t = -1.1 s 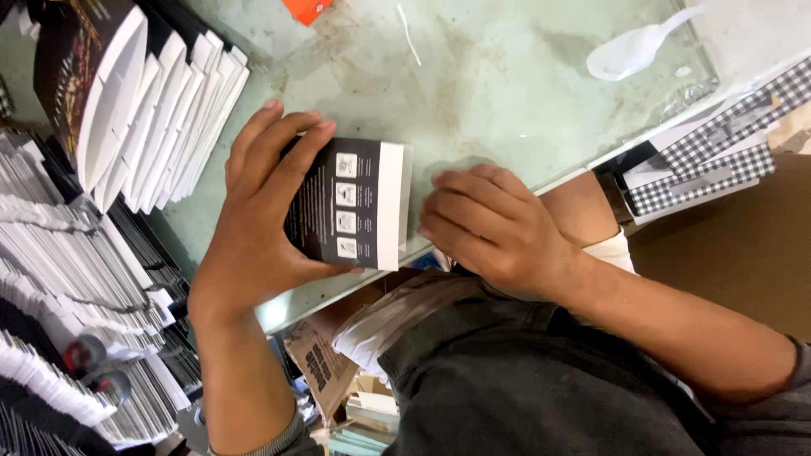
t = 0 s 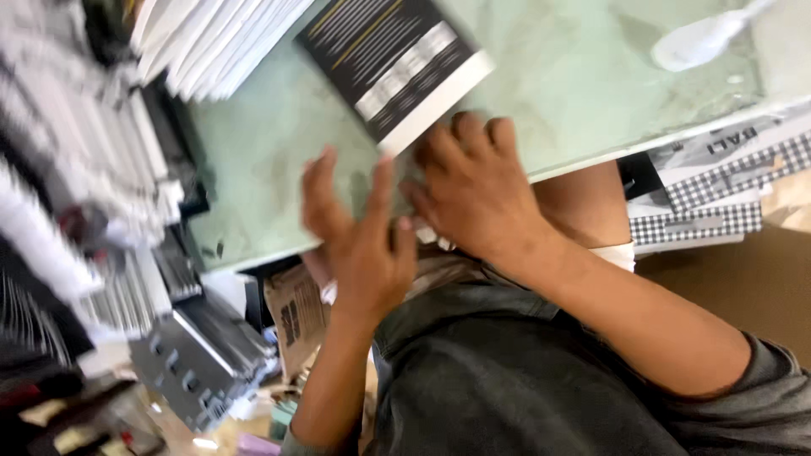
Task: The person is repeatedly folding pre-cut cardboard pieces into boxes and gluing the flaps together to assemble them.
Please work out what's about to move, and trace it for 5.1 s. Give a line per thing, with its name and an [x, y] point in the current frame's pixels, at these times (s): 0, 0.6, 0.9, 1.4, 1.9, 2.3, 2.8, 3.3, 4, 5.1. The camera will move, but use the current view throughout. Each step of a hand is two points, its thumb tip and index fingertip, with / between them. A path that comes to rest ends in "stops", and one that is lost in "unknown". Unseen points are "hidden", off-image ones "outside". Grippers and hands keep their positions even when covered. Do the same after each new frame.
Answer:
black printed coffee box: [393, 68] [394, 81] [405, 88] [410, 100] [412, 102] [408, 97] [402, 99] [410, 94] [408, 141] [385, 141]
white plastic glue bottle: [697, 42] [697, 42] [697, 42] [697, 42] [697, 42] [697, 42] [697, 42] [697, 42] [697, 42] [519, 110]
left hand: [389, 210]/[382, 158] [417, 200]/[405, 133] [413, 203]/[394, 133] [405, 193]/[385, 148] [425, 180]/[381, 141] [419, 174]/[386, 135] [336, 195]/[325, 172] [307, 175]/[235, 149] [421, 226]/[377, 82] [390, 200]/[369, 74]
right hand: [408, 187]/[432, 147] [420, 162]/[419, 142] [433, 151]/[449, 134] [446, 137]/[460, 137] [454, 133]/[466, 150] [457, 137]/[463, 140] [510, 95]/[501, 94] [445, 110]/[465, 130] [679, 65]/[753, 3] [523, 121]/[546, 136]

